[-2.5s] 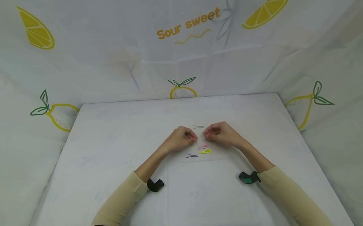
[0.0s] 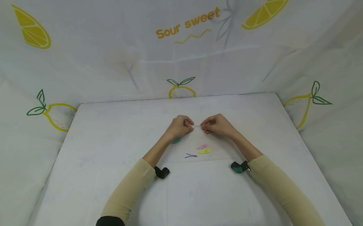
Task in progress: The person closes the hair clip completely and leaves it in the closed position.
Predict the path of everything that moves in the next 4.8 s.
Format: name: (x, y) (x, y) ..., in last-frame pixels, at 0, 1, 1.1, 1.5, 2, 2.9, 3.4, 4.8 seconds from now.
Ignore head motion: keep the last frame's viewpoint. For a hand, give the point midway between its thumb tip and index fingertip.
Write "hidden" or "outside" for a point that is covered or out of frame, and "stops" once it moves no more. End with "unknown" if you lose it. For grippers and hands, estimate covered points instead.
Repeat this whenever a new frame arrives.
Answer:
left hand: (197, 127) (198, 129) (198, 129) (198, 130) (199, 131) (198, 131) (199, 130) (199, 135)

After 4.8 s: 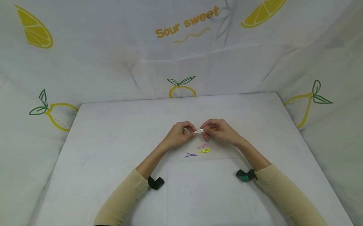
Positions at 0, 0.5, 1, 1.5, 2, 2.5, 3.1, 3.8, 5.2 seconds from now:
white snap hair clip: (199, 131) (199, 132) (200, 133) (200, 133) (200, 136) (200, 137) (200, 139) stops
left hand: (199, 134) (199, 135) (200, 136) (200, 137) (199, 139) (199, 142) stops
right hand: (208, 130) (208, 132) (209, 134) (209, 134) (210, 137) (210, 138) stops

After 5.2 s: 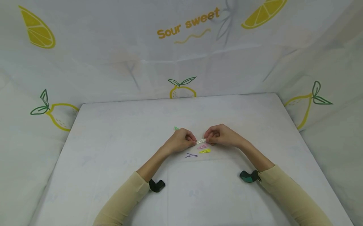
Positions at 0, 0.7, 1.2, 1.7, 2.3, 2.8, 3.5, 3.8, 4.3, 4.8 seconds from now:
left hand: (200, 144) (200, 144) (199, 144) (198, 147) (195, 151) (193, 153) (191, 155) (192, 156) stops
right hand: (211, 141) (210, 141) (210, 141) (208, 145) (205, 151) (202, 155) (201, 158) stops

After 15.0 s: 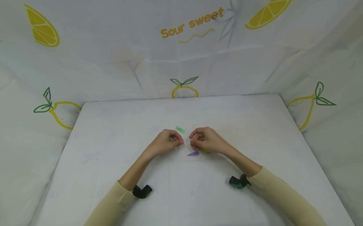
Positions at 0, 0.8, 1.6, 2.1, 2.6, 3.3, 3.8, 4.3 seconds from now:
left hand: (186, 143) (180, 134) (180, 130) stops
right hand: (195, 142) (192, 134) (187, 131) stops

